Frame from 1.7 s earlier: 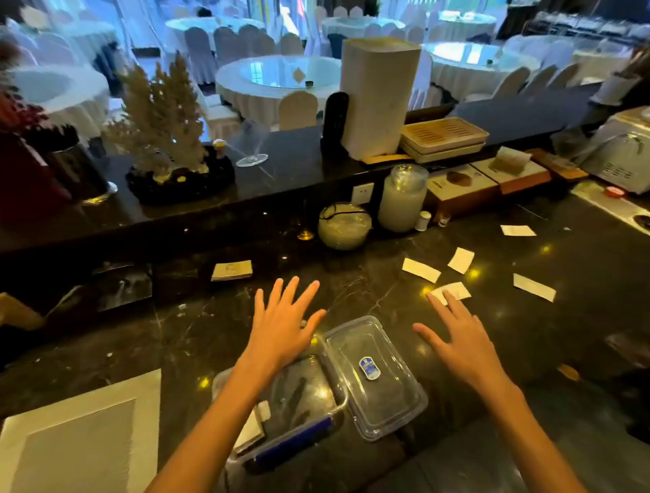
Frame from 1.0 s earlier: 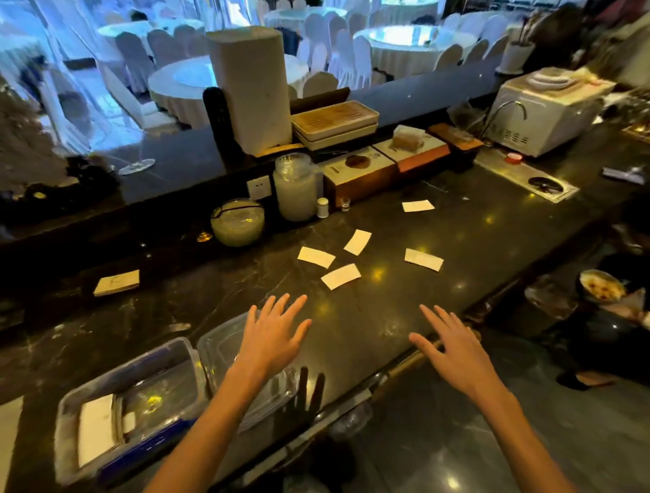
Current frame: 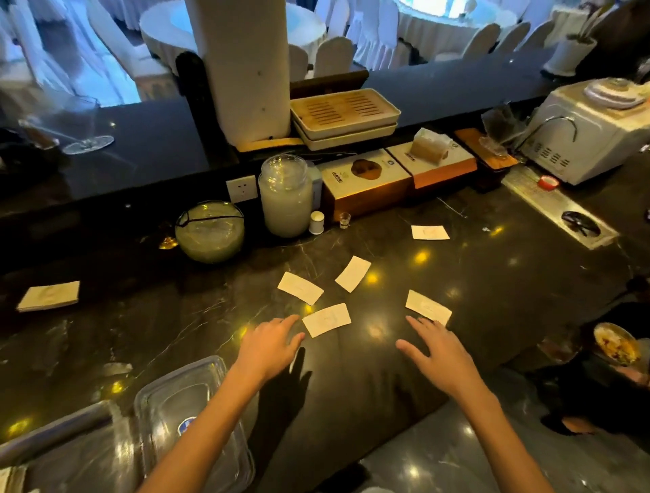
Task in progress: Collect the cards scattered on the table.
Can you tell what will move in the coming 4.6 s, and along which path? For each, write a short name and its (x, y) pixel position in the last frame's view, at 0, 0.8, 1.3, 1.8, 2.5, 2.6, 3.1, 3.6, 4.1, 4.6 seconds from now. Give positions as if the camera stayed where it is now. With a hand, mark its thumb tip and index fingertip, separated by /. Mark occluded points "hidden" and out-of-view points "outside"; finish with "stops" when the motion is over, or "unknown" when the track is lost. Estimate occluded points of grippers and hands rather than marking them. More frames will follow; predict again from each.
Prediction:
white paper card: (327, 320) (336, 315) (335, 317) (306, 316) (266, 320) (266, 323) hidden hidden hidden hidden
white paper card: (301, 288) (301, 288) (301, 288) (301, 288) (300, 287) (301, 290) (291, 320) (319, 326) (359, 313) (390, 312)
white paper card: (429, 307) (429, 307) (429, 307) (429, 307) (429, 307) (429, 307) (429, 307) (429, 307) (425, 306) (418, 294)
thick stack of white cards: hidden hidden hidden hidden hidden hidden (291, 323) (319, 328) (361, 312) (394, 311)
left hand: (304, 332)/(298, 312) (323, 320)/(316, 309) (320, 322)/(316, 308) (314, 308)/(319, 306) (254, 294)/(275, 306) (252, 295)/(277, 309) (283, 286)/(313, 311) (331, 300)/(336, 303) (367, 295)/(370, 303) (396, 285)/(398, 298)
right hand: (400, 340)/(409, 314) (344, 311)/(339, 299) (342, 315)/(339, 302) (305, 289)/(299, 291) (310, 291)/(313, 281) (313, 287)/(312, 281) (300, 297)/(290, 296) (329, 299)/(317, 290) (436, 305)/(440, 299) (435, 291)/(433, 288)

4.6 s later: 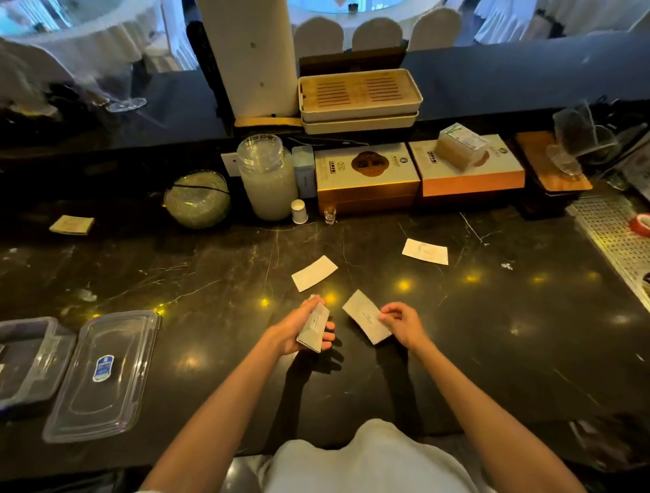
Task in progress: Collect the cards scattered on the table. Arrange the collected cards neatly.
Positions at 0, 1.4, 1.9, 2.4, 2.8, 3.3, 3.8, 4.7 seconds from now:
white paper card: (367, 316) (336, 280) hidden hidden hidden hidden hidden hidden
white paper card: (426, 251) (414, 258) (307, 280) (246, 297) (181, 317) (143, 334) hidden hidden
white paper card: (314, 272) (314, 272) (314, 272) (307, 276) (316, 280) (244, 323) (115, 358) hidden
thick stack of white cards: (314, 325) (338, 276) (300, 286) (245, 301) (175, 319) (136, 336) (64, 379) outside
left hand: (322, 298)/(329, 313) (343, 250)/(350, 262) (306, 264)/(296, 266) (245, 290)/(248, 285) (177, 312)/(181, 297) (144, 320)/(148, 312) (48, 357)/(80, 347) outside
right hand: (380, 318)/(381, 314) (423, 255)/(427, 253) (313, 286)/(314, 288) (313, 263)/(311, 259) (298, 282)/(298, 276) (218, 315)/(229, 317) (76, 361)/(86, 367) outside

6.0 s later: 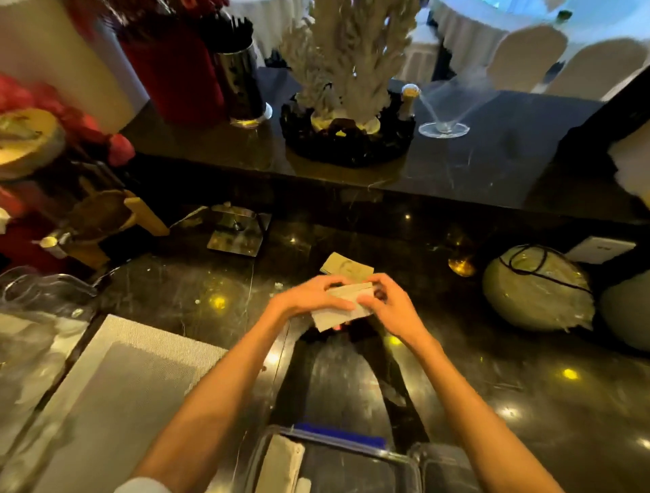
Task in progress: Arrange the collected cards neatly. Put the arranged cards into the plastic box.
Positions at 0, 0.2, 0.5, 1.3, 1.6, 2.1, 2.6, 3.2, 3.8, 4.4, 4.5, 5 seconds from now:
small pile of white cards: (346, 268) (346, 268) (346, 268) (361, 284) hidden hidden hidden hidden hidden hidden hidden hidden
thick stack of white cards: (342, 306) (358, 265) (363, 260) (361, 279) (388, 323) (395, 327) (397, 324) (395, 323) (394, 347) (395, 484) outside outside
left hand: (356, 309)/(357, 292) (360, 273)/(363, 262) (357, 274)/(364, 239) (350, 294)/(353, 269) (366, 339)/(376, 303) (389, 331)/(395, 313) (386, 332)/(395, 303) (384, 332)/(390, 302) (374, 356)/(385, 329) (382, 459)/(354, 378) outside/(357, 439) outside
right hand: (359, 299)/(361, 283) (370, 271)/(373, 260) (377, 271)/(373, 261) (359, 293)/(371, 270) (378, 335)/(387, 307) (400, 340)/(413, 311) (403, 335)/(418, 308) (404, 337)/(413, 311) (398, 361)/(405, 335) outside/(382, 462) outside/(370, 480) outside

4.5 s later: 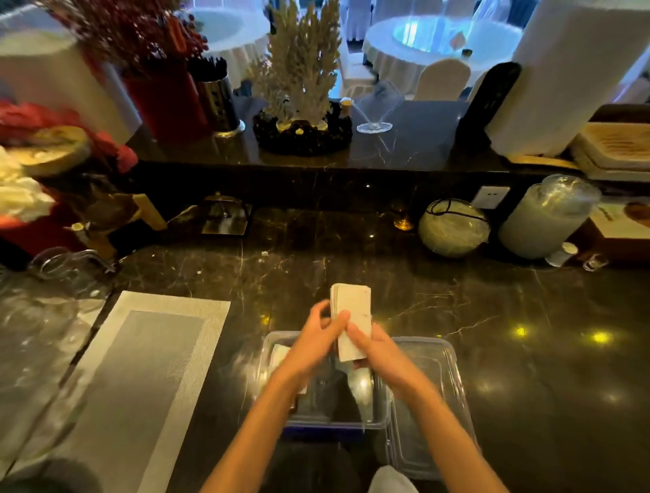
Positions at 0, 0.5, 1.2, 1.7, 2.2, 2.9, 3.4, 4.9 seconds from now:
thick stack of white cards: (351, 320) (343, 369) (336, 386) (364, 382) stops
left hand: (347, 314)/(332, 299) (333, 356)/(328, 343) (330, 374)/(330, 366) (358, 373)/(349, 368) (357, 372)/(356, 367) (361, 379)/(361, 372) (349, 378)/(346, 365) (291, 366)/(295, 352)
right hand: (346, 323)/(342, 316) (355, 326)/(344, 325) (384, 371)/(389, 351) (385, 385)/(389, 361) stops

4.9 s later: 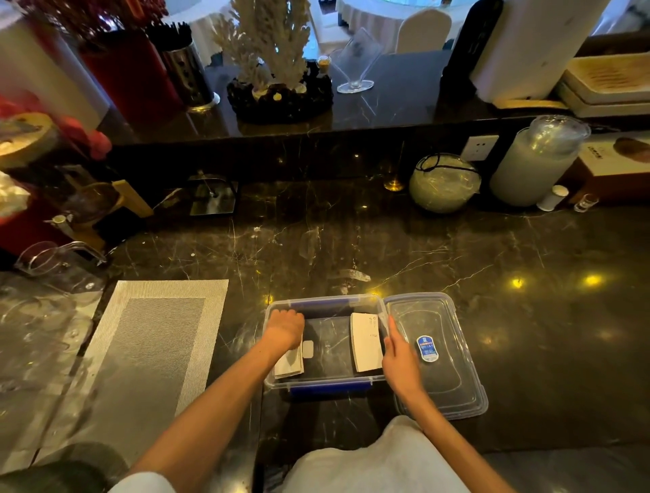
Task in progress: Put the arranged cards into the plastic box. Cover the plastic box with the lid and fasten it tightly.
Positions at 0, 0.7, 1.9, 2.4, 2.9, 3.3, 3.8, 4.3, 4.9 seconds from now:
clear plastic lid with blue sticker: (431, 353) (431, 353) (460, 317) (337, 287) (326, 333) stops
left hand: (296, 334)/(297, 320) (301, 340)/(303, 315) (443, 266)/(429, 253) (279, 282)/(272, 286) (272, 338)/(263, 341) (271, 338)/(263, 338) (271, 339)/(264, 340) (271, 341)/(264, 338) (272, 346)/(267, 305)
right hand: (384, 340)/(393, 313) (384, 340)/(393, 315) (498, 377)/(498, 379) (395, 284)/(402, 270) (379, 316)/(387, 299) (381, 318)/(387, 300) (380, 319)/(383, 303) (379, 320)/(382, 302) (380, 322)/(389, 305)

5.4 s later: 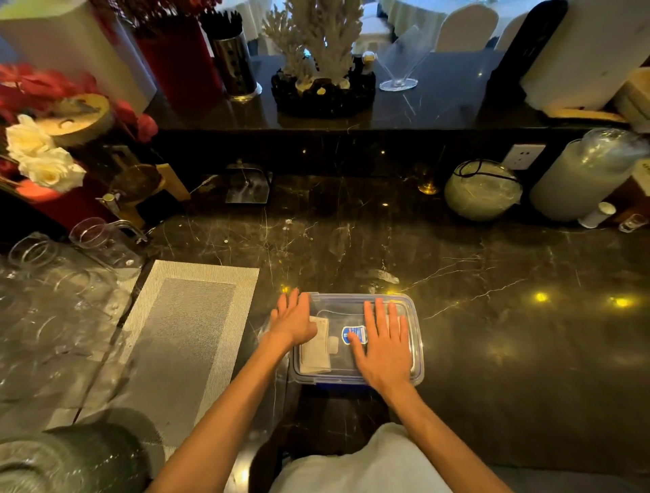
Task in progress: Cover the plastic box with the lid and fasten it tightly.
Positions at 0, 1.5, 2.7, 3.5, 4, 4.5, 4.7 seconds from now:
left hand: (311, 325)/(307, 297) (344, 302)/(342, 293) (343, 301)/(343, 292) (343, 301)/(343, 290) (303, 340)/(294, 321) (316, 348)/(302, 317) (340, 373)/(335, 336)
right hand: (353, 333)/(372, 301) (354, 338)/(370, 304) (371, 390)/(376, 351) (347, 377)/(369, 354) (413, 353)/(416, 337) (410, 361)/(425, 333) (376, 381)/(385, 342)

